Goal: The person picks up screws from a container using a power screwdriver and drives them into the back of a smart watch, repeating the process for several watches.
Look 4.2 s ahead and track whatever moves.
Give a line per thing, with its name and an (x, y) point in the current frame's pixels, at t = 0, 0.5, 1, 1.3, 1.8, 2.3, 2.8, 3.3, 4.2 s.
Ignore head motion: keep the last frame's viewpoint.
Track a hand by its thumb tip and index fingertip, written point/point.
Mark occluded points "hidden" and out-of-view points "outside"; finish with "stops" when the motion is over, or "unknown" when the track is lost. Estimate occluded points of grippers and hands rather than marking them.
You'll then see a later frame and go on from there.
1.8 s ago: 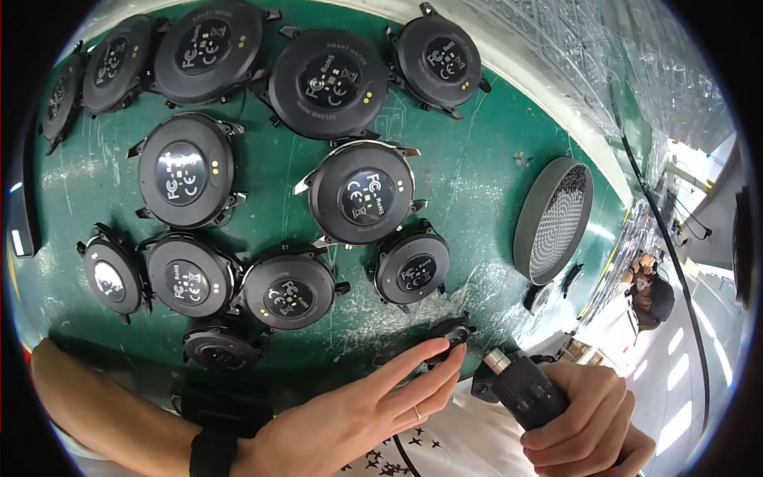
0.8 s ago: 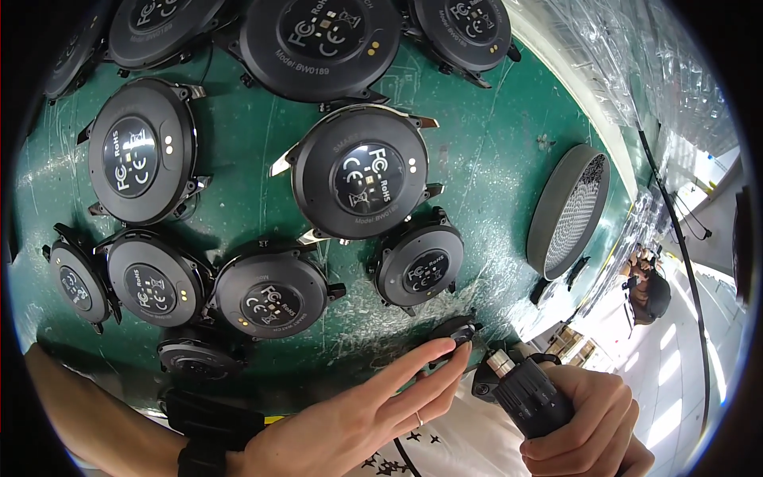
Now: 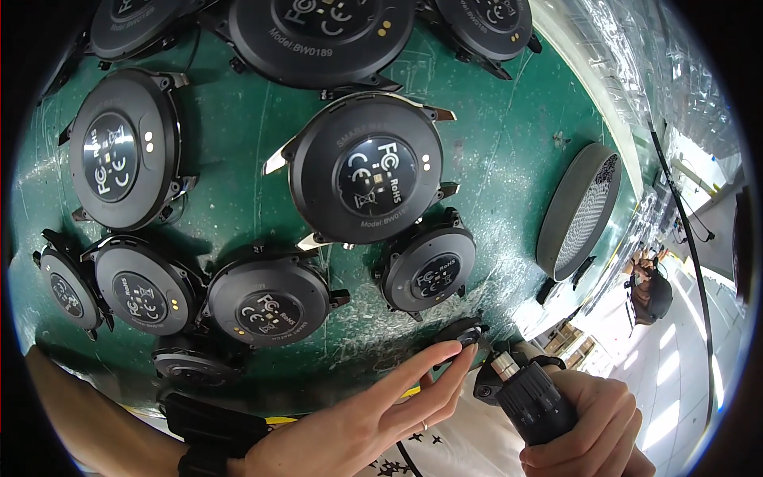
black corded power screwdriver: (565, 439) (563, 445) outside outside (624, 469) (624, 381) (583, 369) (590, 383) (606, 366)
round black smart watch: (460, 334) (466, 340) (433, 330) (437, 318) (419, 318) hidden hidden hidden (424, 311)
left hand: (347, 394)/(449, 371) (371, 406)/(454, 375) (367, 380)/(431, 359) (371, 411)/(438, 377) (356, 413)/(425, 376) (345, 404)/(405, 366) (358, 402)/(408, 368) (356, 393)/(409, 361) (352, 407)/(418, 369)

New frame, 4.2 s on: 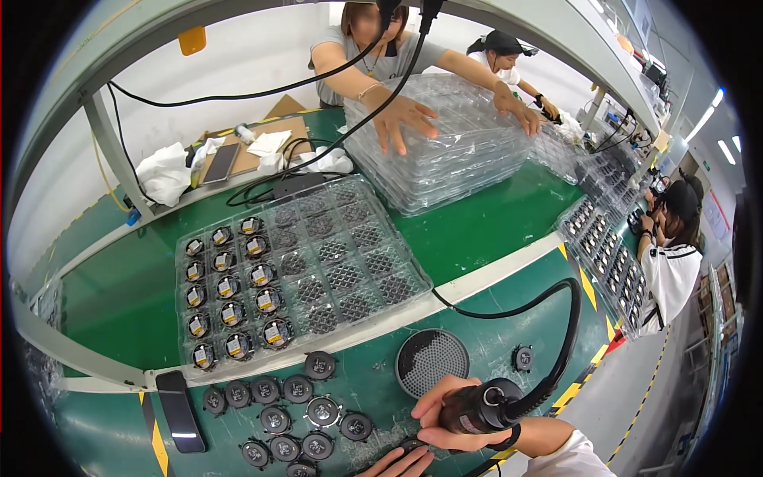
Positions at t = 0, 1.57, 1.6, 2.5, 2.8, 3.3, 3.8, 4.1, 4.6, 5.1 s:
black corded power screwdriver: (475, 409) (473, 421) (475, 421) (472, 425) (473, 424) (474, 427) (497, 400) (486, 378) (471, 373) (451, 436)
round black smart watch: (412, 450) (397, 451) (397, 451) (390, 453) (391, 449) (388, 454) (414, 450) (423, 443) (427, 441) (431, 440)
left hand: outside outside/(412, 471) outside/(411, 470) outside/(402, 464) outside/(405, 462) outside/(409, 473) outside/(430, 469) outside/(423, 459) unknown
right hand: (418, 438)/(412, 408) (415, 440)/(415, 410) (416, 440)/(416, 410) (414, 443)/(418, 414) (413, 443)/(415, 413) (418, 446)/(421, 416) (495, 410)/(518, 383) (483, 378)/(502, 350) (470, 369)/(485, 340) (445, 471)/(473, 457)

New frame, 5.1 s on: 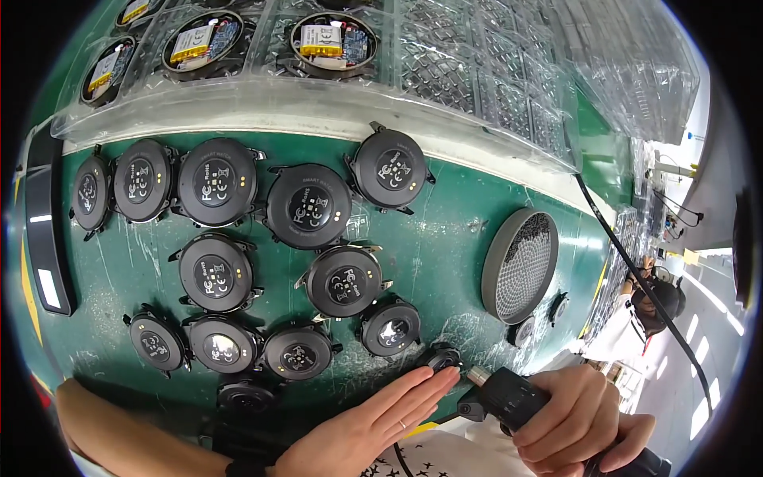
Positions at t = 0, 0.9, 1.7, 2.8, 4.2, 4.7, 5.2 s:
black corded power screwdriver: (566, 426) (552, 428) (547, 431) (541, 432) (539, 431) (534, 420) (543, 412)
round black smart watch: (439, 360) (447, 360) (429, 353) (444, 357) (455, 362) (458, 364) (466, 357)
left hand: (384, 419)/(437, 386) (386, 427)/(442, 384) outside/(433, 364) outside/(480, 399) (426, 467)/(479, 408) (410, 453)/(462, 407) (392, 438)/(443, 401)
right hand: outside/(597, 471) outside outside outside outside outside outside

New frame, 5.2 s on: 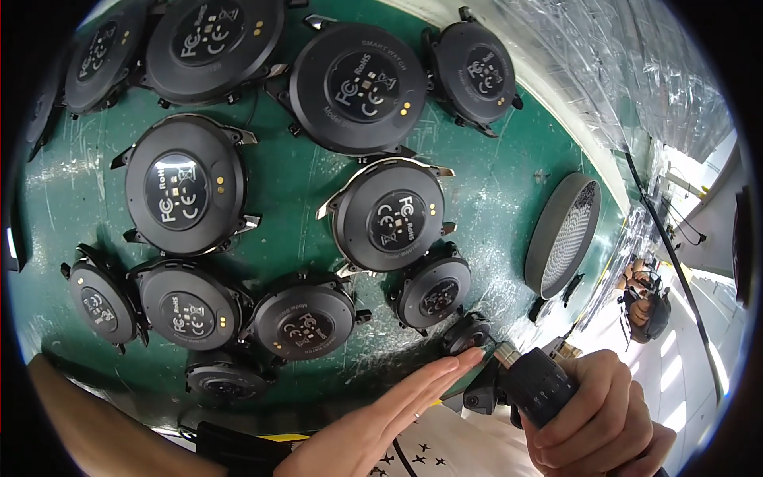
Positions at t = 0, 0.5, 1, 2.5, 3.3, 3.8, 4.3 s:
black corded power screwdriver: (575, 420) (616, 418) (628, 400) (652, 348) (594, 417) (589, 420) (579, 422)
round black smart watch: (465, 334) (430, 333) (499, 334) stops
round black smart watch: (433, 292) (433, 292) (433, 292) (410, 337) (433, 336) (443, 339) (445, 342)
left hand: (379, 426)/(436, 383) (365, 419)/(430, 378) (353, 467)/(413, 423) (345, 423)/(420, 383) (340, 416)/(419, 371) (348, 420)/(436, 371) (400, 460)/(492, 371)
right hand: outside (587, 427)/(641, 411) (587, 416)/(645, 392) (663, 355)/(689, 336) (610, 470)/(650, 455) (606, 469)/(644, 466) outside

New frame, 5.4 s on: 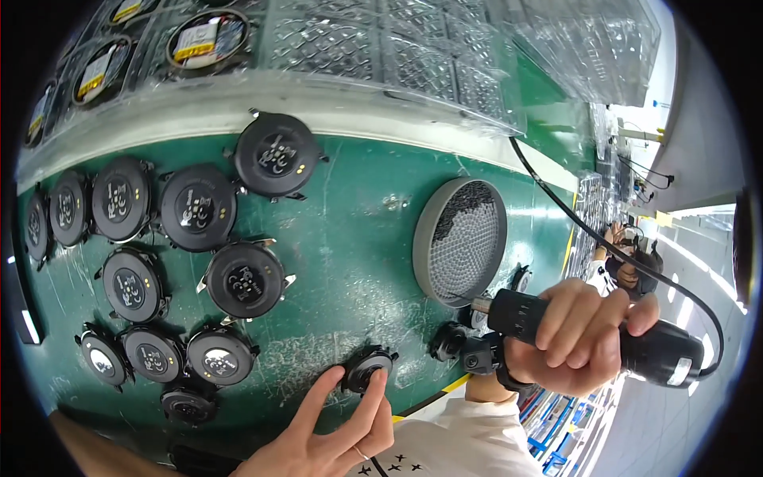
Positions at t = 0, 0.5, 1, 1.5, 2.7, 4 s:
black corded power screwdriver: (590, 334) (594, 338) (590, 337) (598, 383) (484, 430) (596, 353)
round black smart watch: (368, 368) (362, 372) (374, 370) (385, 367) (385, 365) (362, 368)
right hand: (616, 342)/(645, 321) (610, 345)/(644, 316) (609, 341)/(642, 317) (638, 400)/(658, 382) outside (595, 350)/(633, 329)

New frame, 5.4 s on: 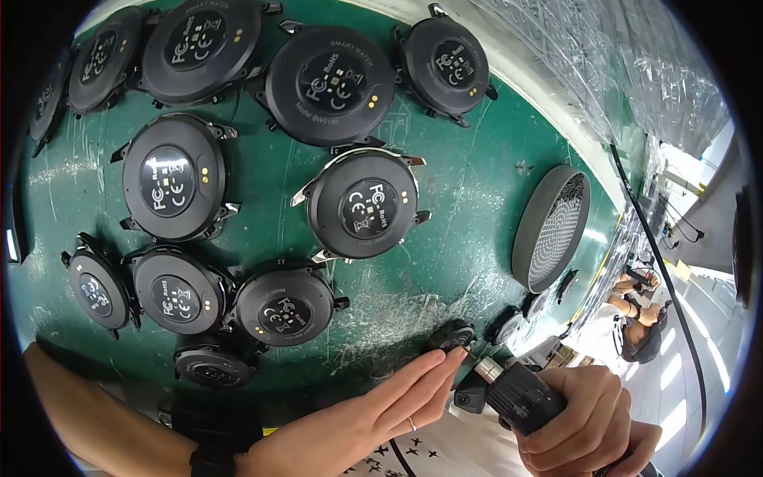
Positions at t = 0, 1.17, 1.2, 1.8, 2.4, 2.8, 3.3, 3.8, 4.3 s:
black corded power screwdriver: (563, 427) (608, 387) (608, 389) (609, 403) (615, 405) (593, 416) (562, 416) (559, 410) (550, 418)
round black smart watch: (451, 337) hidden hidden hidden (417, 333) (430, 326) (442, 337) (444, 337) (447, 340)
left hand: (384, 412)/(435, 373) (440, 363)/(449, 346) (442, 362)/(449, 346) (439, 365)/(444, 351) (367, 386)/(432, 346) (385, 412)/(427, 359) (371, 401)/(436, 361) (369, 404)/(448, 361) (365, 421)/(437, 375)
right hand: outside (637, 404)/(654, 378) (635, 408)/(652, 382) (612, 426)/(639, 398) (596, 420)/(628, 399) (601, 442)/(629, 422) (570, 471)/(591, 458) (575, 470)/(600, 459) outside

